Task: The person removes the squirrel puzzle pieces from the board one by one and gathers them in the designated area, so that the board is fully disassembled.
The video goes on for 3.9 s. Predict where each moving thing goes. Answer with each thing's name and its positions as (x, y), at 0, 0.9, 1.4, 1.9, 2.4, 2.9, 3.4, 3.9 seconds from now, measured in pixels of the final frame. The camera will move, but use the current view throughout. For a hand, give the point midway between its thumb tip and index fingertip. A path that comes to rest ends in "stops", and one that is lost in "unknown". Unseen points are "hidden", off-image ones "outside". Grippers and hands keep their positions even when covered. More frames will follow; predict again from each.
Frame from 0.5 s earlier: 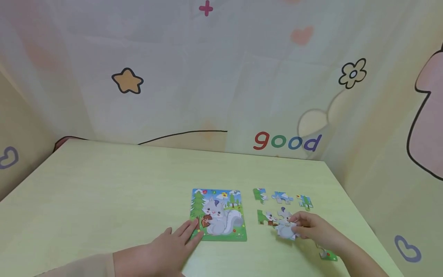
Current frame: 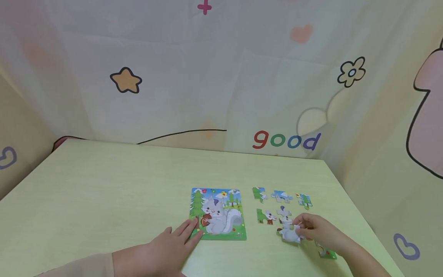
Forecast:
gray squirrel body puzzle piece: (290, 234) (293, 243) stops
green corner puzzle piece with tree trunk and acorn: (203, 224) (203, 224) (203, 224) (203, 224) (203, 224) (201, 223) (202, 224) (228, 221)
right hand: (291, 223) (294, 232) (283, 226) (246, 214) (217, 213) (210, 218) (211, 213) (233, 210)

